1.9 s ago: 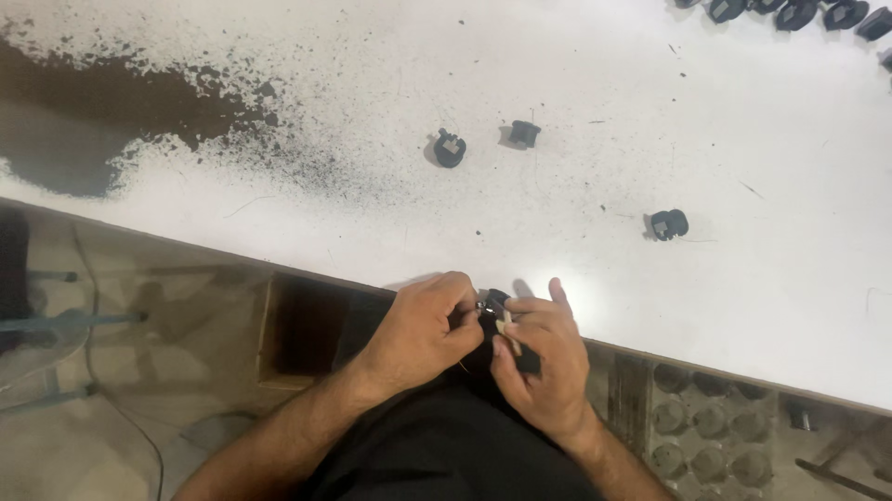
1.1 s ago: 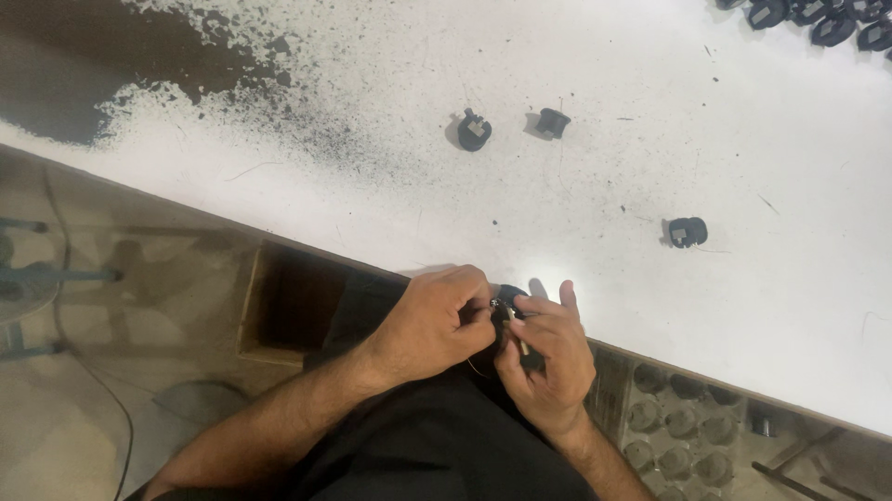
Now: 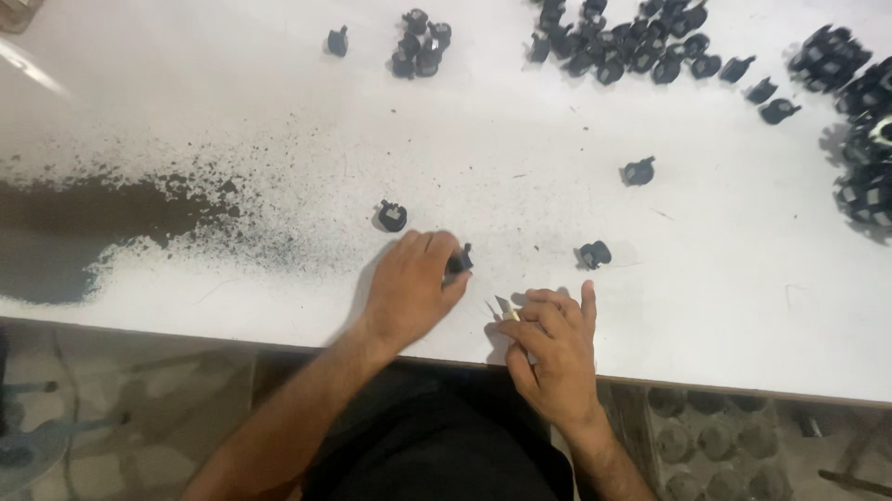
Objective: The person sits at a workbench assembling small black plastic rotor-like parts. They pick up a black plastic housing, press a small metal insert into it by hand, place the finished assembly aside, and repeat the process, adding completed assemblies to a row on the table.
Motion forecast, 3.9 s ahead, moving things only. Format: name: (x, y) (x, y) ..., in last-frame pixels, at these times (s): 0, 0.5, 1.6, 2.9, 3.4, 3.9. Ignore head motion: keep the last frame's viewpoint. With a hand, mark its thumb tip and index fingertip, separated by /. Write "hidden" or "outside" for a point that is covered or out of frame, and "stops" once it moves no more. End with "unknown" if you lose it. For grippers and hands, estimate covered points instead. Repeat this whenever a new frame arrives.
small blade with taped handle: (507, 310) (488, 308) (485, 362) (462, 364) (460, 358) (493, 285)
black plastic bobbin: (459, 260) (462, 332) (449, 328) (421, 322) (418, 320) (428, 308)
left hand: (464, 280)/(452, 260) (445, 359)/(448, 343) (451, 350)/(447, 338) (434, 348)/(435, 333) (429, 350)/(431, 336) (439, 324)/(441, 302)
right hand: (517, 341)/(501, 327) (467, 355)/(476, 322) (481, 370)/(490, 355) (457, 367)/(458, 362) (453, 357)/(449, 350) (473, 344)/(481, 306)

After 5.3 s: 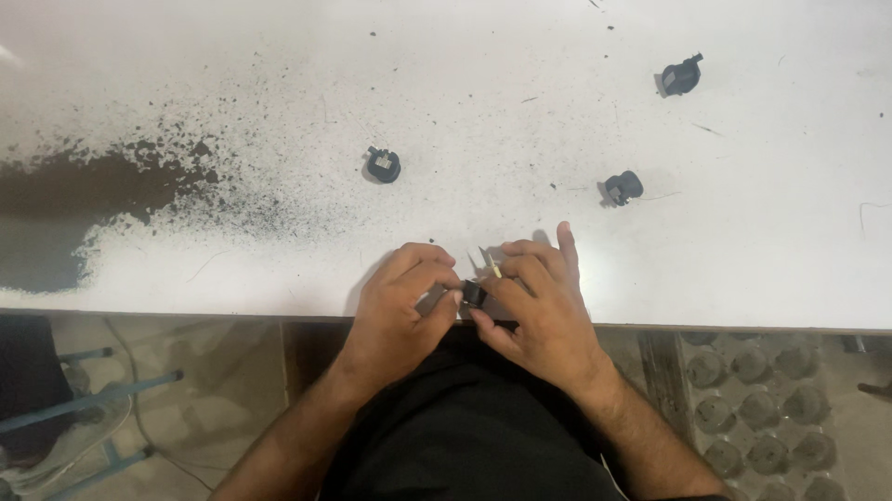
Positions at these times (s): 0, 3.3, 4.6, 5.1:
small blade with taped handle: (489, 262) (610, 74) (600, 126) (600, 126)
black plastic bobbin: (472, 294) hidden (680, 97) (680, 97)
left hand: (454, 296)/(453, 284) (362, 98)/(343, 82) outside outside
right hand: (476, 317)/(481, 285) (616, 50)/(637, 13) outside outside

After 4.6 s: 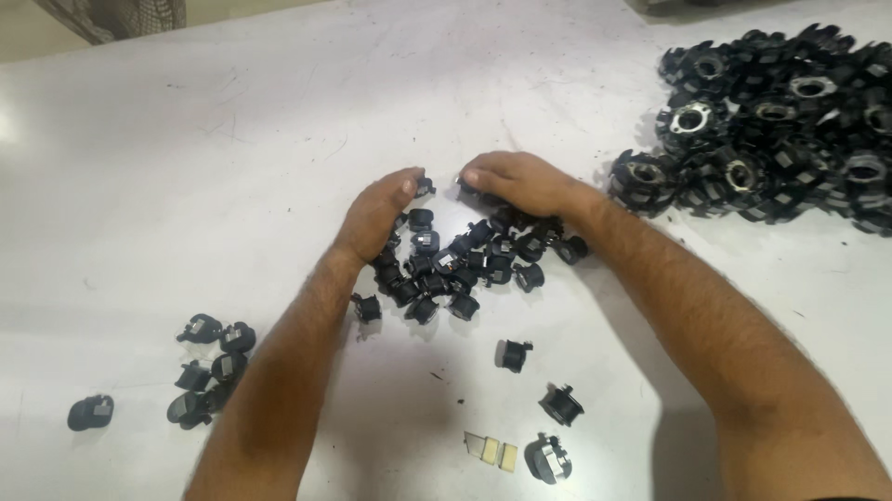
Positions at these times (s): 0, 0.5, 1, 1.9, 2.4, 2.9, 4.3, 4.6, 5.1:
small blade with taped handle: (491, 449) (491, 449) (492, 456) (398, 492) (411, 490) (413, 498) (522, 469) outside outside
heap of black plastic bobbins: (457, 257) (610, 380) (713, 440) (743, 396) (833, 423) outside hidden hidden hidden
left hand: (435, 156)/(441, 150) (662, 309)/(644, 278) (497, 479)/(504, 437) outside/(413, 484) outside/(410, 495) outside outside outside outside
right hand: (445, 167)/(440, 173) (625, 320)/(623, 269) outside/(598, 459) (702, 261)/(730, 222) (731, 328)/(755, 274) (702, 360)/(694, 327) outside/(530, 499) outside outside

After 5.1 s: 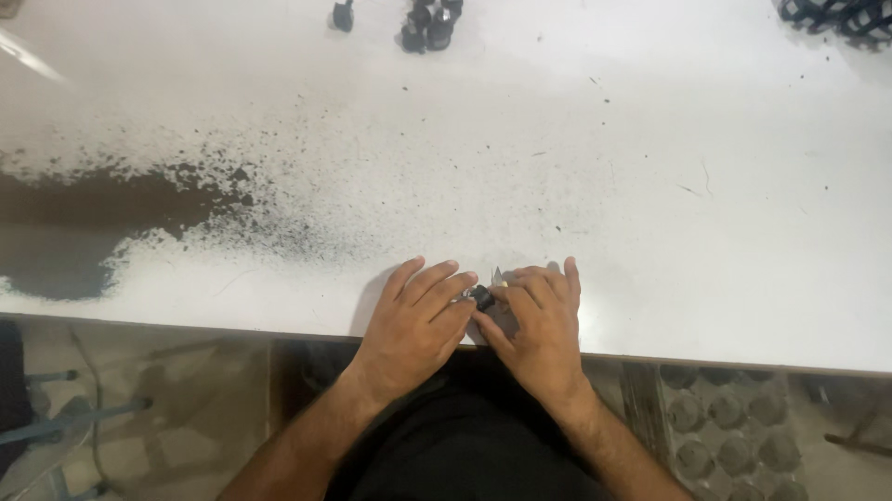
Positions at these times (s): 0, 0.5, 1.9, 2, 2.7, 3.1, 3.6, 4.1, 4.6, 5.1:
small blade with taped handle: (499, 278) (517, 294) (481, 325) (481, 325) (483, 339) (482, 335) (505, 274) (483, 291) (479, 298) (490, 309)
black plastic bobbin: (481, 296) (475, 302) (474, 307) (475, 308) (473, 308) (473, 307) (466, 300) (467, 316) (463, 325) (467, 317)
left hand: (466, 320)/(470, 305) (468, 325)/(461, 309) (465, 325)/(462, 322) (470, 330)/(465, 325) (458, 326)/(455, 317) (458, 327)/(458, 315) (443, 309)/(460, 276) (444, 324)/(446, 317) (449, 321)/(444, 312) (449, 329)/(440, 323)
right hand: (477, 316)/(492, 289) (519, 311)/(526, 296) (481, 336)/(486, 323) (480, 337)/(486, 324) (481, 344)/(484, 342) (480, 334)/(479, 334) (486, 324)/(489, 293) (465, 338)/(474, 307) (461, 346)/(469, 316) (477, 341)/(482, 324)

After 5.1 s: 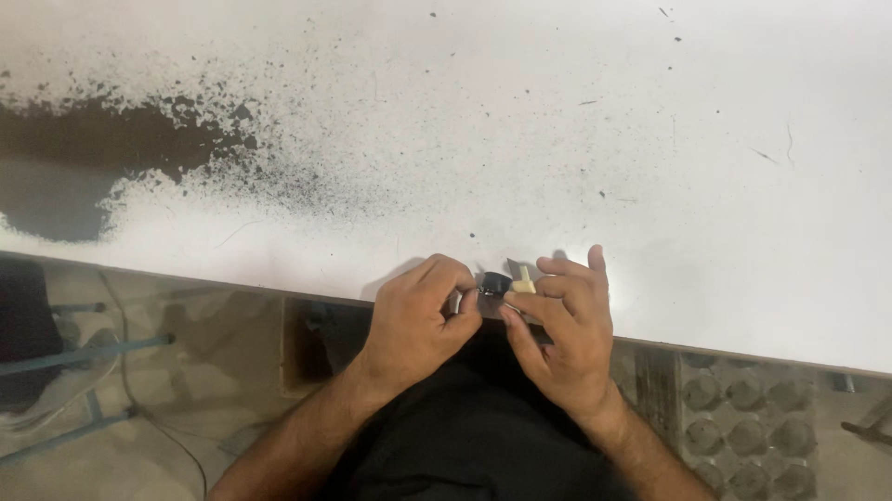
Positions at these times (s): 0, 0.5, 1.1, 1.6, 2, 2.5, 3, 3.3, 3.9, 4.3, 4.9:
small blade with taped handle: (521, 278) (505, 319) (542, 286) (568, 274) (586, 266) (580, 270) (571, 261) (574, 254) (572, 256) (543, 268) (543, 270)
black plastic bobbin: (495, 285) (493, 284) (516, 264) (588, 207) (743, 134) stops
small bunch of black plastic bobbins: hidden hidden hidden outside outside outside (478, 207) (461, 220) stops
black plastic bobbin: hidden hidden hidden hidden hidden hidden hidden (405, 223) (352, 202) (512, 323) (528, 301)
left hand: (473, 297)/(465, 290) (471, 304)/(462, 299) (437, 277)/(434, 276) (440, 268)/(447, 242) outside (527, 32)/outside (485, 257)/(498, 191) (391, 246)/(387, 201) (358, 211)/(356, 188) (500, 317)/(501, 301) (509, 329)/(530, 297)
right hand: (503, 311)/(511, 295) (496, 320)/(504, 309) (542, 290)/(549, 279) (571, 264)/(565, 245) (595, 295)/(594, 276) (582, 283)/(588, 273) (580, 270)/(588, 251) (583, 269)/(590, 254) (586, 274)/(577, 267) (519, 346)/(534, 294) (521, 323)/(539, 289)

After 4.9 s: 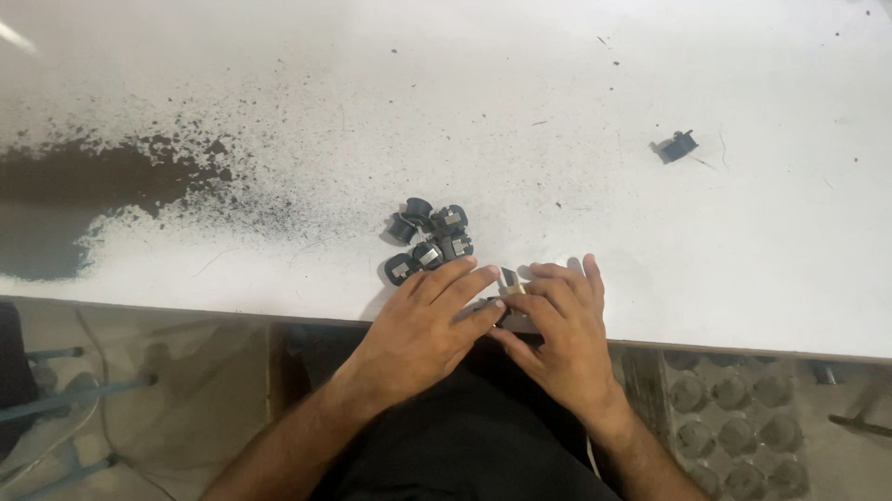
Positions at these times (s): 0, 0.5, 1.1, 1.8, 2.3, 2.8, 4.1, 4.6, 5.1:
small blade with taped handle: (510, 281) (509, 277) (505, 339) (497, 341) (496, 344) (518, 318) (504, 299) (515, 289) (515, 361)
left hand: (481, 339)/(498, 308) (461, 332)/(461, 312) (474, 322)/(471, 318) (476, 323)/(469, 317) (472, 322)/(468, 317) (458, 317)/(470, 293) (469, 332)/(470, 328) (467, 331)/(459, 324) (479, 334)/(469, 331)
right hand: (493, 333)/(507, 299) (487, 328)/(504, 298) (497, 338)/(505, 332) (493, 341)/(501, 340) (492, 343)/(499, 346) (508, 330)/(502, 319) (483, 347)/(496, 320) (501, 342)/(507, 311) (504, 355)/(513, 349)

